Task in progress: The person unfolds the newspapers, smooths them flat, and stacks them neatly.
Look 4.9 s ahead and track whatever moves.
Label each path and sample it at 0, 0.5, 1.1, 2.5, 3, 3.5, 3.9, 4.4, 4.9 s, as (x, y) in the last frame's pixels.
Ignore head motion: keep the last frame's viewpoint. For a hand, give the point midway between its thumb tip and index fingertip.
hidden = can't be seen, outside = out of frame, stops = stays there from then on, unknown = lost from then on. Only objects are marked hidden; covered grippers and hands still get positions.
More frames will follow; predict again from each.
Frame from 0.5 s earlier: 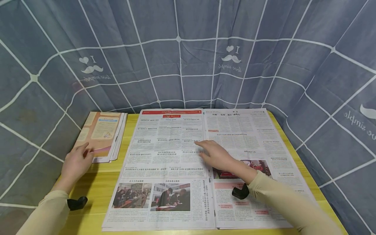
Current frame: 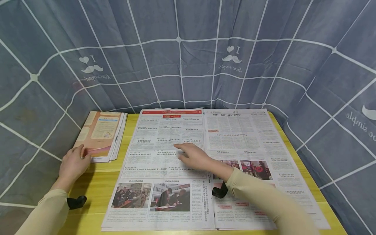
newspaper with orange advertisement page: (99, 136) (99, 136) (100, 135) (99, 129) (114, 118) (156, 123) (174, 130) (198, 138) (209, 141)
left hand: (81, 150) (80, 151) (79, 153) (72, 142) (88, 131) (128, 133) (152, 139) (177, 142) (187, 145)
right hand: (174, 150) (157, 149) (149, 150) (149, 150) (151, 143) (166, 130) (188, 130) (211, 136) (222, 140)

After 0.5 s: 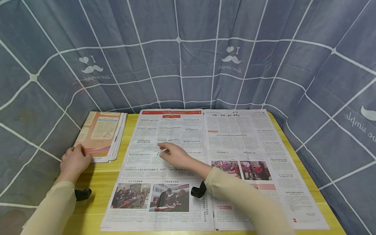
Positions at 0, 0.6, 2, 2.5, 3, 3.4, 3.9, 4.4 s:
newspaper with orange advertisement page: (99, 136) (100, 135) (99, 129) (114, 118) (155, 123) (174, 131) (198, 138) (208, 142)
left hand: (80, 151) (79, 154) (72, 142) (87, 131) (128, 133) (152, 139) (177, 143) (187, 145)
right hand: (156, 149) (148, 151) (149, 150) (151, 143) (166, 130) (188, 130) (211, 136) (221, 140)

